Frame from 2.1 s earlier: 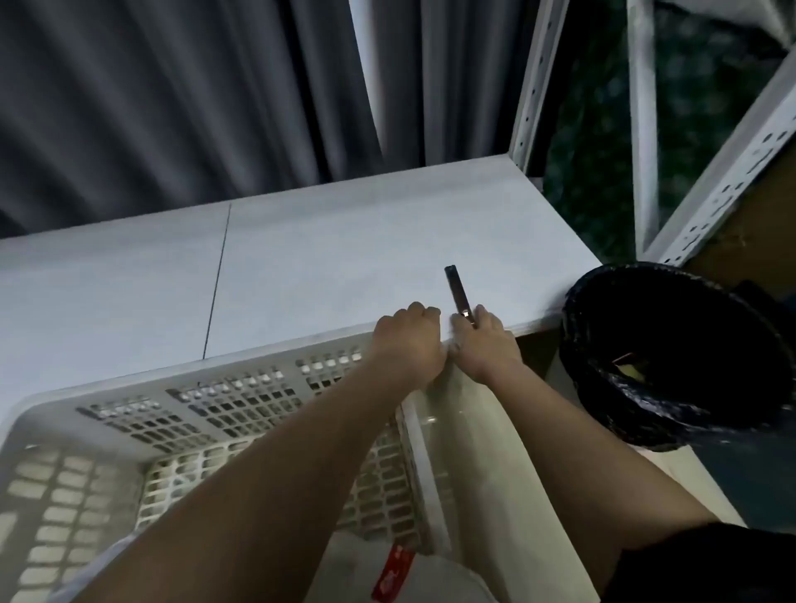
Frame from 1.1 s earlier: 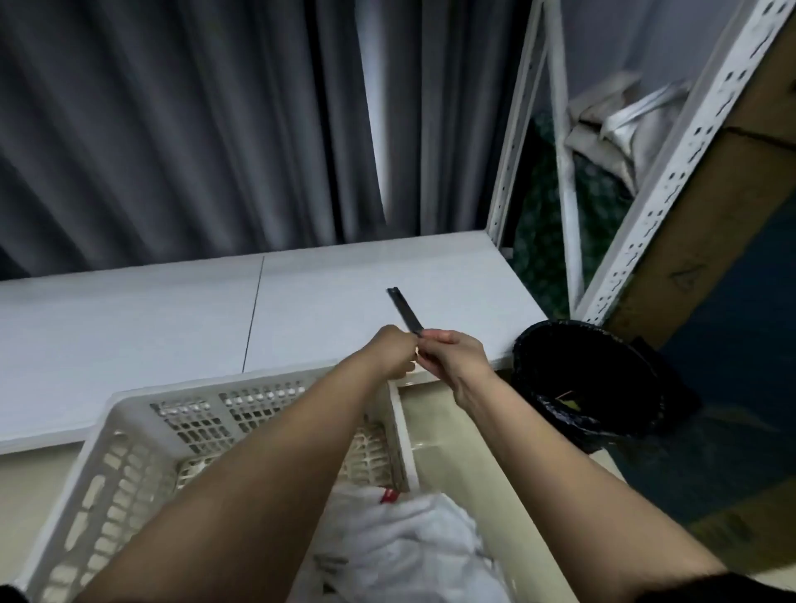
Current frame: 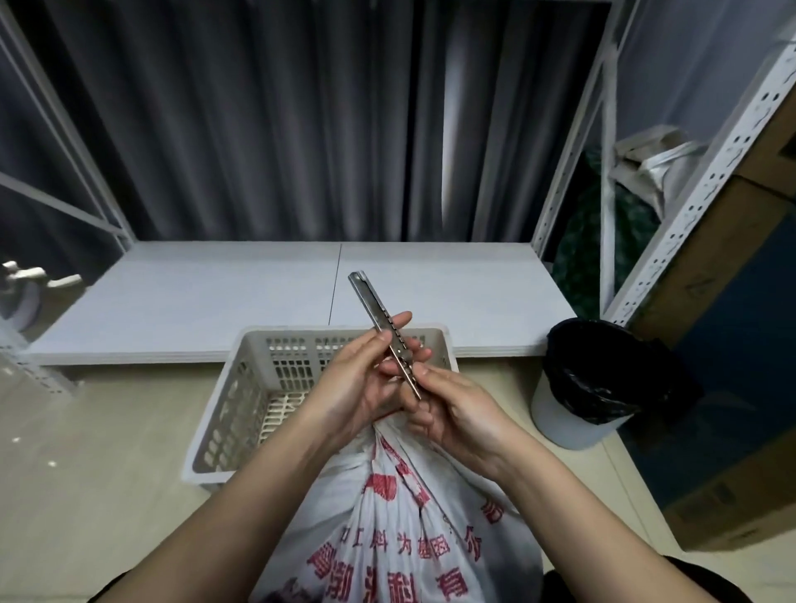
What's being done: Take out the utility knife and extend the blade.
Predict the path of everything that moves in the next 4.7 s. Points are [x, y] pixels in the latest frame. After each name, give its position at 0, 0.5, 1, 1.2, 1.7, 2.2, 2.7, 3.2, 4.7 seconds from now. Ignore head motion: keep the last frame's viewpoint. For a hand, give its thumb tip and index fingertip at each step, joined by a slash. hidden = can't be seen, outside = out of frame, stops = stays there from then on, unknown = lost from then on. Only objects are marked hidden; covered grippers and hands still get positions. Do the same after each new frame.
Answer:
metal utility knife: [388, 333] [396, 340] [402, 354] [406, 351] [404, 360] [402, 373] [406, 377] [407, 376] [406, 369]
left hand: [389, 330]/[414, 316] [392, 330]/[417, 329] [394, 341]/[422, 336] [395, 341]/[421, 335] [405, 351]/[424, 337] [400, 361]/[421, 361] [404, 373]/[426, 372] [412, 377]/[433, 374] [411, 378]/[430, 378]
right hand: [407, 364]/[375, 366] [417, 372]/[392, 389] [411, 365]/[389, 390] [420, 365]/[398, 397] [421, 376]/[389, 394] [421, 382]/[406, 418] [423, 388]/[412, 414] [430, 375]/[408, 400] [423, 381]/[410, 397]

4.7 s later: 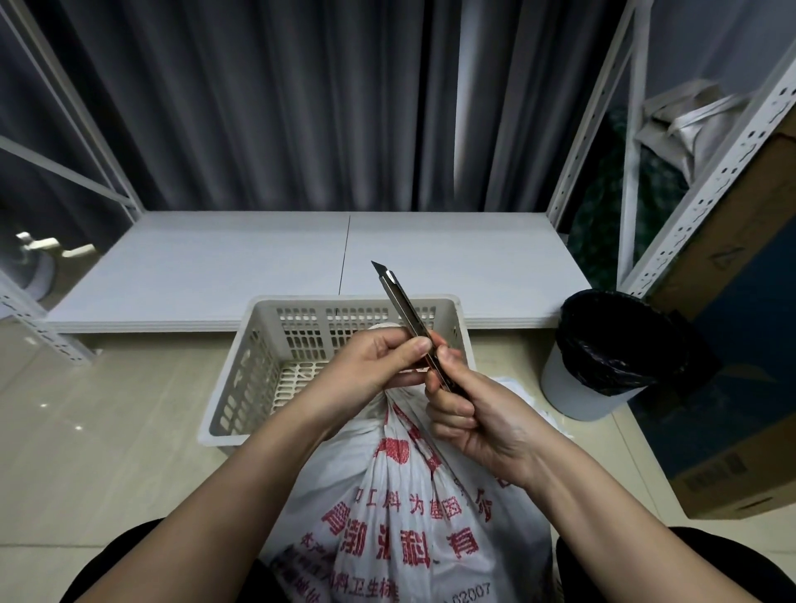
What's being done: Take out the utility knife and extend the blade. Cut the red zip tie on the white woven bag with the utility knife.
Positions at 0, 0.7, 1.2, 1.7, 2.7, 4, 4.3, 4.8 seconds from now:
metal utility knife: [420, 333] [419, 332] [421, 329] [424, 345] [443, 328] [501, 375] [511, 316] [482, 367]
white woven bag with red print: [408, 500] [408, 500] [408, 500] [408, 500] [408, 500] [425, 496] [434, 476] [430, 498]
left hand: [425, 342]/[445, 343] [451, 365]/[435, 360] [448, 352]/[436, 361] [440, 388]/[438, 349] [465, 365]/[466, 357] [401, 356]/[396, 353] [404, 339]/[391, 331] [413, 359]/[413, 350]
right hand: [438, 346]/[424, 361] [430, 340]/[432, 383] [429, 329]/[412, 374] [423, 349]/[402, 364] [451, 329]/[421, 364] [468, 398]/[475, 392] [471, 344]/[493, 336] [421, 422]/[462, 372]

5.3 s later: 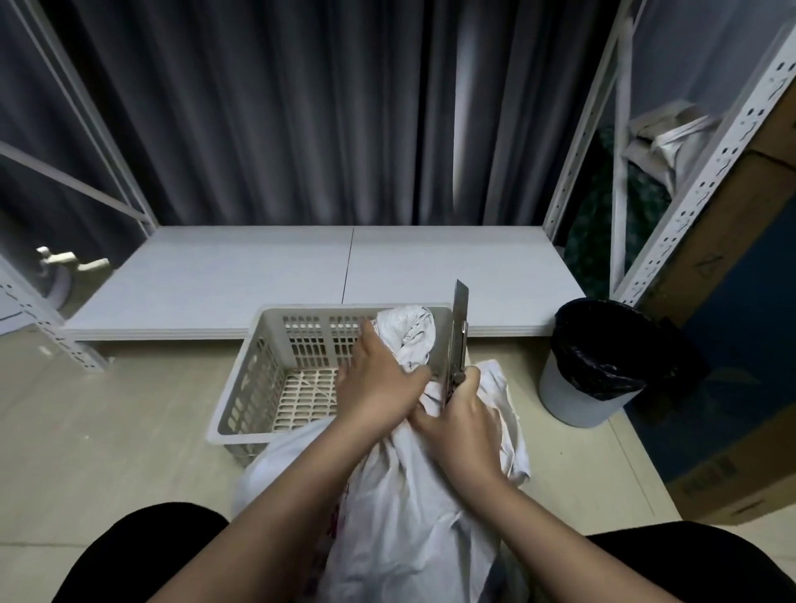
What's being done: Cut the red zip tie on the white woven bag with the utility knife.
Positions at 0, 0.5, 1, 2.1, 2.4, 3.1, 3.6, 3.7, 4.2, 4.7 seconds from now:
metal utility knife: [455, 361] [469, 379] [457, 393] [439, 440] [437, 443] [434, 446] [426, 450] [425, 451] [426, 469] [425, 465]
white woven bag with red print: [398, 485] [390, 485] [379, 486] [383, 495] [383, 498] [384, 499] [380, 502] [379, 502] [377, 499] [373, 495]
left hand: [427, 362]/[367, 316] [385, 343]/[373, 348] [383, 350]/[387, 351] [375, 345]/[367, 342] [374, 347]/[371, 345] [394, 361]/[383, 349] [381, 362]/[386, 361] [382, 361]/[386, 360] [382, 356]/[382, 349] [384, 358]/[384, 350]
right hand: [410, 394]/[452, 379] [436, 389]/[448, 395] [423, 404]/[430, 410] [437, 459]/[452, 470] [436, 456]/[448, 475] [429, 455]/[442, 490] [419, 463]/[428, 489] [415, 464]/[428, 496] [429, 433]/[438, 489] [417, 433]/[421, 484]

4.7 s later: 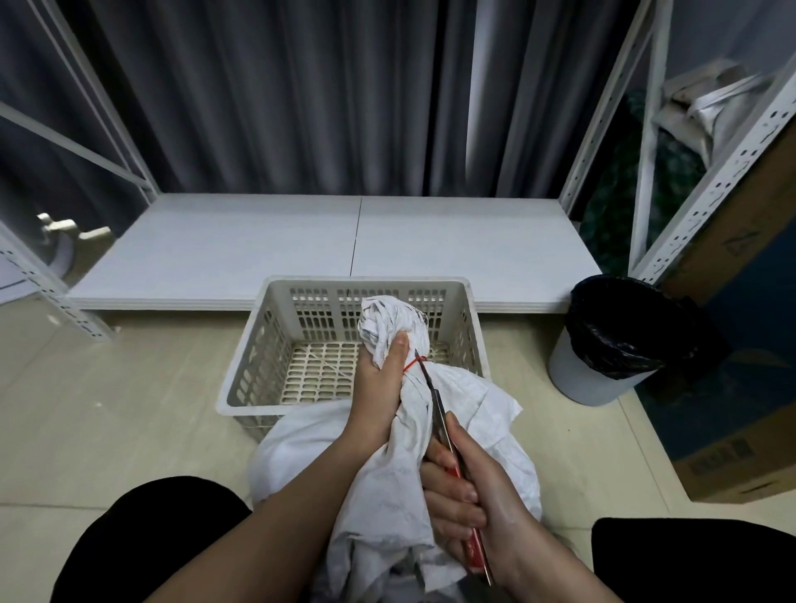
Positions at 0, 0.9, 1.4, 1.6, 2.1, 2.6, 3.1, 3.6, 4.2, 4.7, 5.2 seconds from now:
metal utility knife: [446, 445] [445, 438] [446, 435] [445, 434] [453, 447] [452, 452] [450, 455] [545, 387] [479, 346] [470, 405] [498, 372]
white woven bag with red print: [388, 472] [390, 470] [390, 467] [388, 465] [389, 467] [389, 468] [389, 468] [408, 462] [408, 465] [397, 468] [412, 467]
left hand: [401, 333]/[399, 324] [400, 334]/[399, 329] [402, 335]/[399, 328] [400, 334]/[400, 326] [408, 328]/[405, 316] [400, 328]/[399, 318] [399, 330]/[401, 321] [385, 327]/[382, 324] [404, 329]/[403, 315] [396, 338]/[413, 351] [396, 332]/[403, 350]
right hand: [439, 412]/[442, 465] [436, 409]/[438, 462] [437, 405]/[437, 458] [438, 403]/[440, 457] [440, 407]/[446, 459] [439, 419]/[450, 474] [436, 423]/[448, 478] [543, 351]/[547, 410] [470, 324]/[445, 378] [470, 380]/[457, 429] [504, 343]/[498, 390]

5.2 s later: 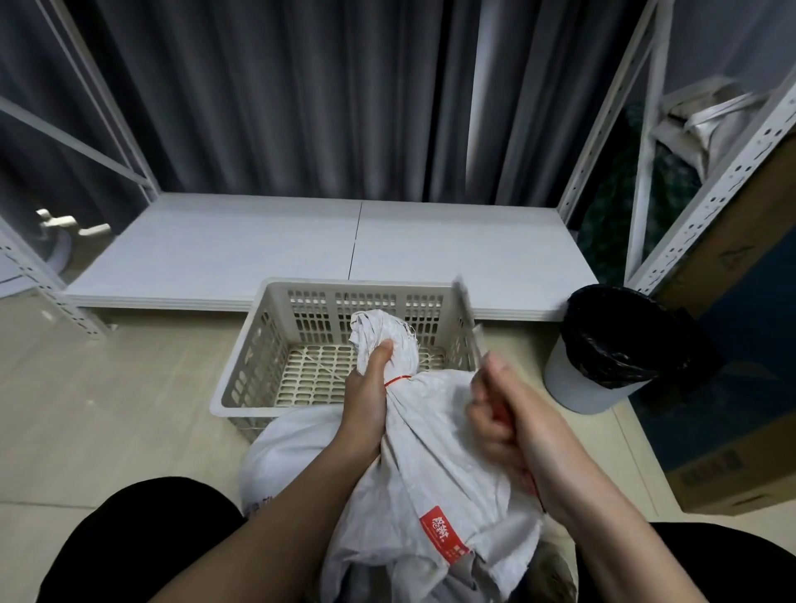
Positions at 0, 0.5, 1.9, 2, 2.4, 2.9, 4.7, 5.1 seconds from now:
metal utility knife: [491, 379] [431, 439] [435, 438] [440, 452] [433, 456] [431, 445] [431, 440] [552, 365]
white woven bag with red print: [404, 472] [389, 474] [389, 478] [389, 479] [378, 479] [378, 471] [377, 465] [404, 460]
left hand: [392, 337]/[398, 355] [387, 340]/[406, 345] [400, 336]/[396, 331] [396, 338]/[396, 335] [386, 337]/[387, 333] [387, 334]/[392, 338] [396, 336]/[404, 360] [376, 332]/[387, 355]
right hand: [498, 351]/[491, 397] [433, 428]/[441, 481] [430, 426]/[440, 479] [432, 427]/[449, 482] [425, 411]/[436, 475] [431, 409]/[431, 462] [432, 392]/[431, 446] [572, 318]/[563, 366]

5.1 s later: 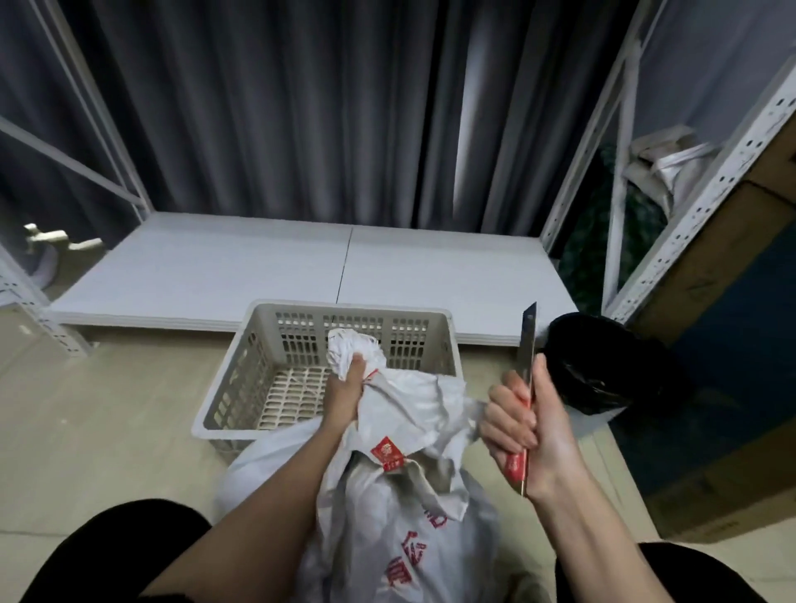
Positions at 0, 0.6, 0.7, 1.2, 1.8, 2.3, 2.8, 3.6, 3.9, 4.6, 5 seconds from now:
metal utility knife: [524, 392] [482, 408] [478, 410] [479, 417] [546, 364] [625, 368] [641, 376] [576, 387] [550, 419] [560, 406] [534, 388]
white woven bag with red print: [386, 485] [392, 482] [395, 486] [420, 456] stops
red zip tie: [371, 374] [354, 371] [352, 370] [341, 368] [502, 342] [591, 351] [602, 357] [599, 366] [599, 366] hidden hidden
left hand: [360, 356]/[371, 379] [411, 385]/[361, 354] [413, 388]/[362, 354] [354, 314]/[341, 359] [485, 334]/[498, 348] [564, 331]/[570, 344] [585, 356]/[584, 350] [570, 405]/[556, 396] [549, 438]/[538, 440] [529, 416]/[523, 404] [478, 395]/[487, 386]
right hand: [542, 348]/[532, 393] [476, 366]/[476, 408] [471, 370]/[472, 410] [461, 379]/[470, 412] [513, 340]/[509, 347] [593, 350]/[592, 352] [620, 365]/[620, 368] [580, 381]/[569, 381] [546, 407]/[542, 411] [539, 405]/[548, 405] [512, 385]/[521, 387]

